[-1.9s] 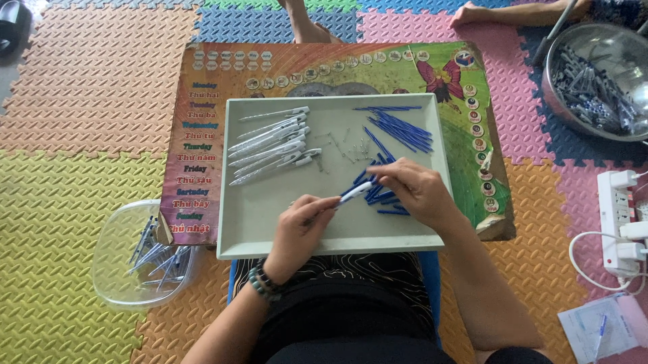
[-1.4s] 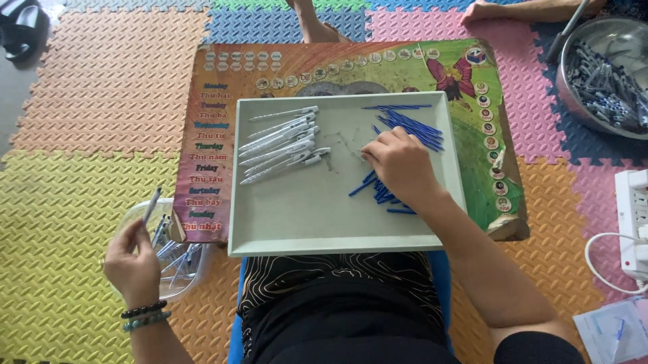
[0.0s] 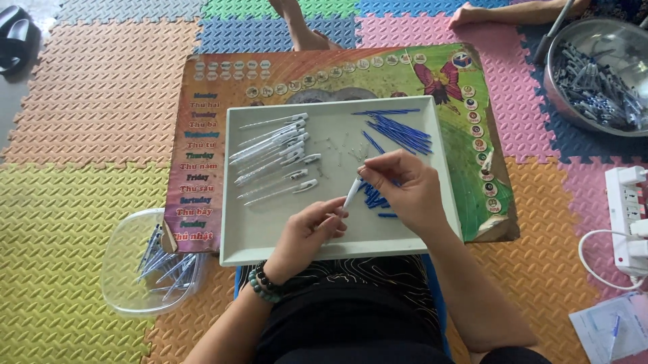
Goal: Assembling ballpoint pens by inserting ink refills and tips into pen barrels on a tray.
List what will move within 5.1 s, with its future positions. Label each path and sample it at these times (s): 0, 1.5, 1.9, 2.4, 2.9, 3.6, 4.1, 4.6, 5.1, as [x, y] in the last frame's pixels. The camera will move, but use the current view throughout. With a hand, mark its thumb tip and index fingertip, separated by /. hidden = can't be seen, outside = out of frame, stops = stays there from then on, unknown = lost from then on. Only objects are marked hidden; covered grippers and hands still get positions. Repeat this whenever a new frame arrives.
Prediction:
left hand: [336, 219]/[344, 197] [337, 224]/[343, 194] [337, 224]/[343, 196] [338, 228]/[346, 200] [333, 220]/[338, 195] [334, 221]/[342, 198] [340, 226]/[349, 209] [337, 222]/[343, 197] [337, 223]/[345, 200]
right hand: [364, 176]/[366, 167] [395, 172]/[402, 166] [397, 174]/[398, 168] [398, 177]/[402, 177] [400, 179]/[403, 179] [421, 172]/[417, 171] [421, 159]/[414, 163] [414, 173]/[410, 165] [403, 185]/[404, 181]

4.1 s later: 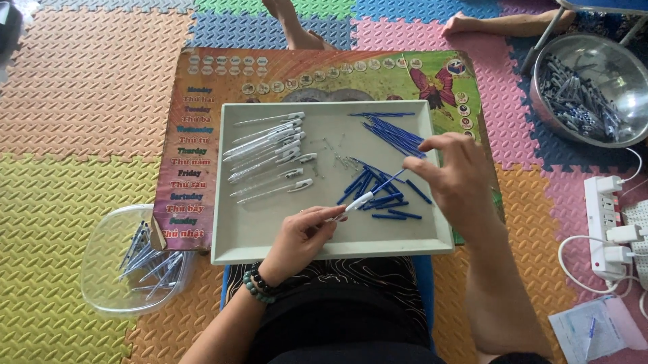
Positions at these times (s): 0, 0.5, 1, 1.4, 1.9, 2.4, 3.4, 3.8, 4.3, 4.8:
white and clear pen barrel: [345, 210] [341, 205] [341, 204] [344, 207] [344, 207] [343, 206] [343, 206] [342, 205] [324, 203] [135, 230]
short blue pen plunger: [418, 191] [418, 191] [417, 189] [385, 175] [383, 174] [374, 177] [368, 185] [367, 183] [343, 174] hidden
left hand: [334, 223]/[344, 206] [332, 219]/[338, 194] [331, 220]/[340, 198] [333, 222]/[344, 202] [334, 222]/[343, 201] [333, 221]/[343, 201] [333, 220]/[342, 201] [333, 219]/[342, 201] [316, 220]/[321, 196] [125, 251]/[124, 237]
right hand: [416, 158]/[409, 162] [408, 172]/[405, 164] [397, 184]/[398, 179] [384, 181]/[390, 147] [387, 171]/[397, 155] [377, 177]/[382, 163] [372, 181]/[372, 184] [369, 182]/[369, 187] [382, 167]/[380, 161] [364, 171]/[359, 168]

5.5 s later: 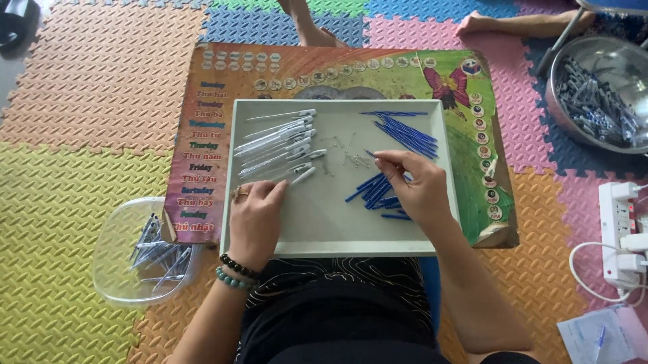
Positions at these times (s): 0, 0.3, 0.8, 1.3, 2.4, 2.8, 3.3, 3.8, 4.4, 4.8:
white and clear pen barrel: [283, 188] [331, 201] [343, 205] [340, 199] [336, 204] [341, 207] [335, 204] [337, 204] [342, 209] [344, 210]
short blue pen plunger: hidden hidden hidden hidden hidden hidden hidden [390, 176] [385, 187] [380, 184]
left hand: [279, 197]/[288, 182] [325, 214]/[331, 201] [337, 218]/[341, 205] [335, 213]/[339, 198] [326, 215]/[333, 201] [330, 218]/[339, 206] [327, 214]/[333, 199] [328, 215]/[335, 199] [331, 219]/[340, 206] [332, 219]/[341, 207]
right hand: [377, 165]/[375, 155] [376, 171]/[378, 160] [369, 184]/[369, 175] [408, 174]/[408, 171] [438, 146]/[439, 146] [419, 151]/[417, 148] [400, 186]/[397, 181] [404, 180]/[402, 176] [402, 181]/[398, 181] [387, 183]/[389, 176]

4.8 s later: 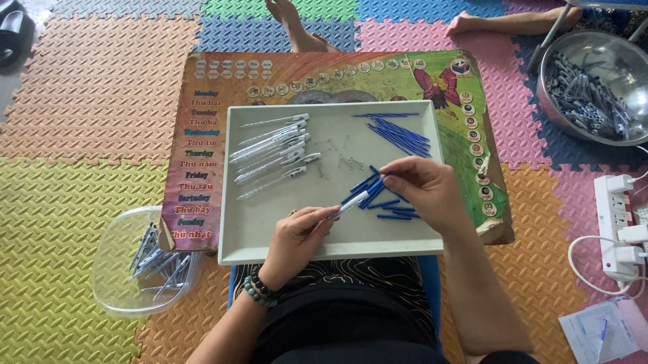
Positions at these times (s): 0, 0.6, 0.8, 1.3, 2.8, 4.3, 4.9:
white and clear pen barrel: [272, 183] [272, 183] [272, 183] [272, 183] [272, 183] [332, 168] [338, 182]
small metal spring: hidden hidden hidden hidden hidden [346, 171] [352, 157]
left hand: [329, 220]/[338, 207] [327, 218]/[337, 206] [328, 217]/[337, 205] [328, 218]/[335, 206] [137, 233]/[131, 220] [334, 170]/[335, 161] [328, 190]/[337, 178]
right hand: [382, 183]/[384, 176] [372, 182]/[366, 178] [367, 184]/[361, 180] [367, 185]/[365, 190] [347, 165]/[351, 161] [351, 171]/[351, 168] [358, 153]/[359, 149]

